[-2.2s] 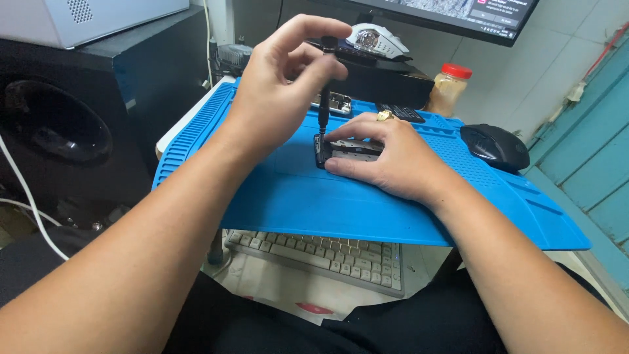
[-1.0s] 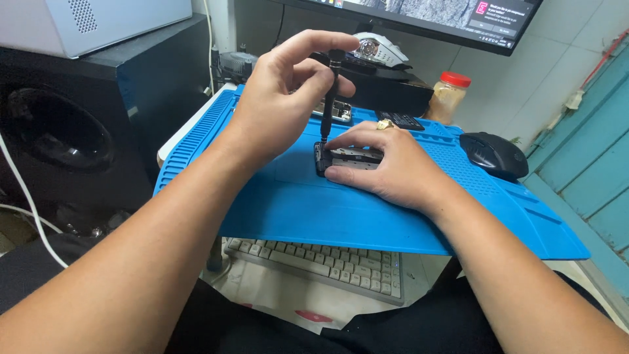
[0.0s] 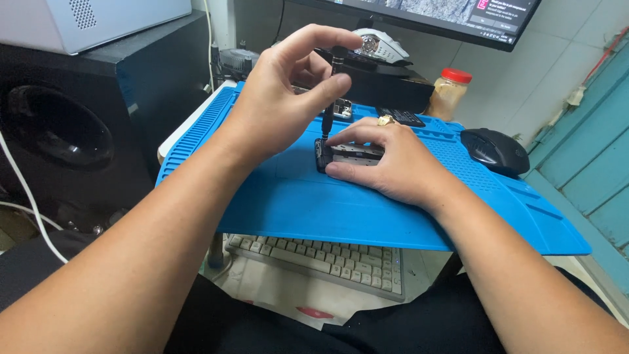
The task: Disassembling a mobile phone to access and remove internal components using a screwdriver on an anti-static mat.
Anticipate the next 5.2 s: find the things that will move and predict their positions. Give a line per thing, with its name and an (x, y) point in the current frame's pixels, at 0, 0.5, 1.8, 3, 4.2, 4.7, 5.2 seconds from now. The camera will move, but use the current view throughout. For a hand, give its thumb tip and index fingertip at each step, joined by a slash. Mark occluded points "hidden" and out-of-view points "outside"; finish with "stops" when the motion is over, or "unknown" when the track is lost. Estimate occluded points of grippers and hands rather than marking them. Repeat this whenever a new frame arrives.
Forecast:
black precision screwdriver: (330, 96) (331, 95) (327, 96) (304, 92) (303, 88) (296, 87) (297, 88)
opened black phone with exposed circuit board: (362, 157) (362, 157) (362, 157) (366, 161) (366, 161) (366, 160) (374, 163)
left hand: (345, 77)/(361, 43) (332, 67)/(360, 42) (339, 81)/(352, 45) (315, 81)/(318, 40) (313, 80)/(318, 34) (305, 80)/(303, 33) (306, 83)/(305, 32)
right hand: (328, 169)/(324, 147) (328, 169)/(324, 147) (328, 169)/(323, 147) (342, 139)/(334, 134) (378, 102)/(369, 57) (349, 172)/(342, 127) (346, 175)/(334, 131)

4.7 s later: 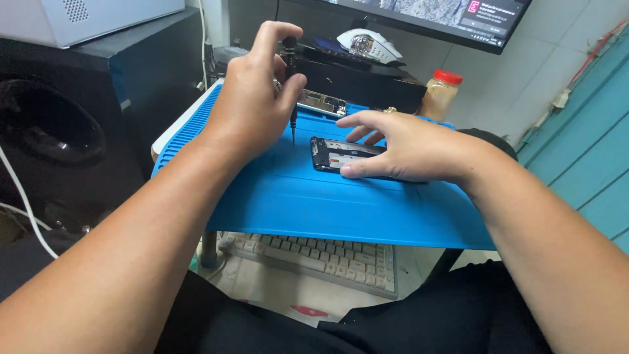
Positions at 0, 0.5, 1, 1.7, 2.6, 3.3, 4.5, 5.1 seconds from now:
black precision screwdriver: (292, 87) (293, 87) (291, 87) (290, 88) (308, 84) (313, 87) (343, 83) (334, 78)
opened black phone with exposed circuit board: (362, 159) (369, 163) (390, 141) (379, 148) (353, 153) (355, 155) (371, 139) (369, 137)
left hand: (300, 79)/(299, 32) (302, 82)/(301, 31) (301, 83)/(300, 35) (299, 81)/(298, 33) (315, 72)/(311, 31) (322, 79)/(320, 37) (345, 81)/(367, 37) (333, 82)/(350, 30)
right hand: (344, 171)/(337, 127) (342, 174)/(328, 131) (367, 108)/(365, 109) (395, 166)/(397, 126) (326, 159)/(325, 139) (323, 160)/(324, 140) (331, 154)/(332, 132) (324, 157)/(334, 135)

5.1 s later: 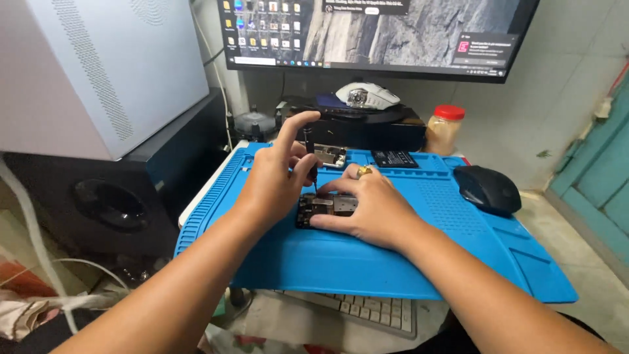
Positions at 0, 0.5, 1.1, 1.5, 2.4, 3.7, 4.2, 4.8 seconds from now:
right hand: (311, 225)/(322, 197) (314, 210)/(319, 196) (338, 197)/(320, 193) stops

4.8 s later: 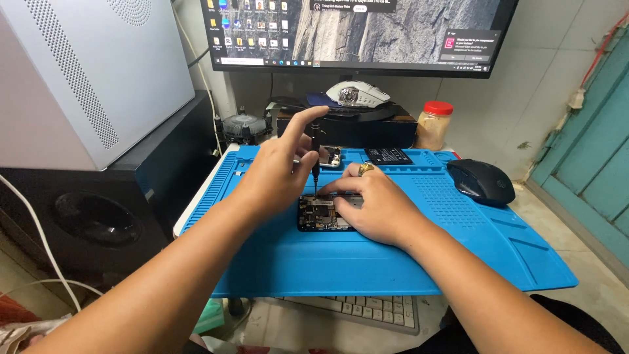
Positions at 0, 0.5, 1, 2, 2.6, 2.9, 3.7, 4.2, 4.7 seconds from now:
black precision screwdriver: (316, 153) (312, 152) (298, 151) (313, 168) (323, 171) (324, 172) (325, 174) (302, 160) (278, 142)
left hand: (312, 156)/(324, 110) (307, 157)/(315, 108) (303, 153)/(290, 93) (316, 190)/(334, 143) (315, 189)/(339, 147) (317, 187)/(341, 149) (321, 189)/(342, 150) (303, 175)/(315, 132) (284, 152)/(285, 128)

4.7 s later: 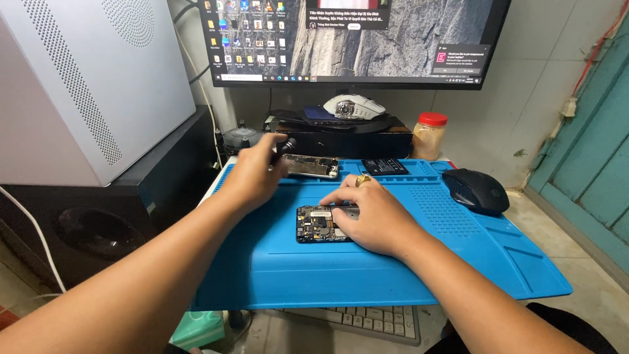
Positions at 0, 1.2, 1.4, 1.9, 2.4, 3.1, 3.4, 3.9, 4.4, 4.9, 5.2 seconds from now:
black precision screwdriver: (277, 154) (279, 188) (277, 190) (281, 193) (274, 194) (266, 212) stops
left hand: (283, 164)/(284, 141) (293, 195)/(265, 150) (291, 195)/(258, 155) (294, 195)/(263, 161) (285, 194)/(252, 164) (282, 209)/(246, 192) (285, 209)/(247, 193) (285, 209)/(248, 193) (279, 206)/(245, 192) stops
right hand: (339, 212)/(325, 206) (338, 211)/(325, 207) (338, 212)/(325, 206) (337, 211)/(324, 207) (336, 211)/(325, 207) (333, 206)/(325, 205) (322, 246)/(326, 239) (325, 239)/(327, 242) (325, 237)/(332, 238) stops

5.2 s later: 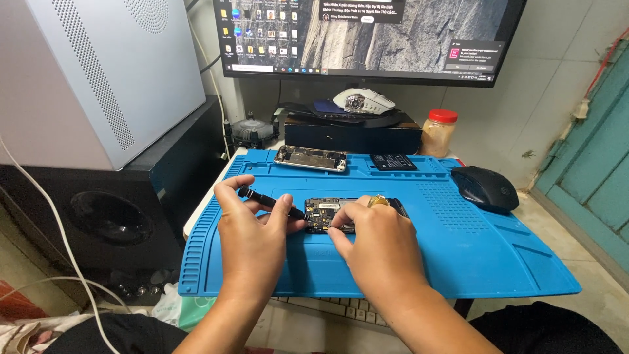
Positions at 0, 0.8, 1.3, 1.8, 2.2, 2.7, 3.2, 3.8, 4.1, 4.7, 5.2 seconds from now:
opened black phone with exposed circuit board: (351, 216) (337, 215) (336, 215) (334, 215) (350, 217) (347, 216) (344, 216) (336, 215) (337, 214) (350, 213) (368, 228)
right hand: (333, 229)/(337, 230) (340, 227)/(335, 238) (346, 228)/(337, 244) (333, 229)/(333, 235) (337, 236)/(339, 229) (337, 230)/(336, 229) (336, 230)/(332, 231) (333, 229)/(332, 232) (337, 230)/(333, 233) (329, 234)/(331, 184) (330, 240)/(321, 197)

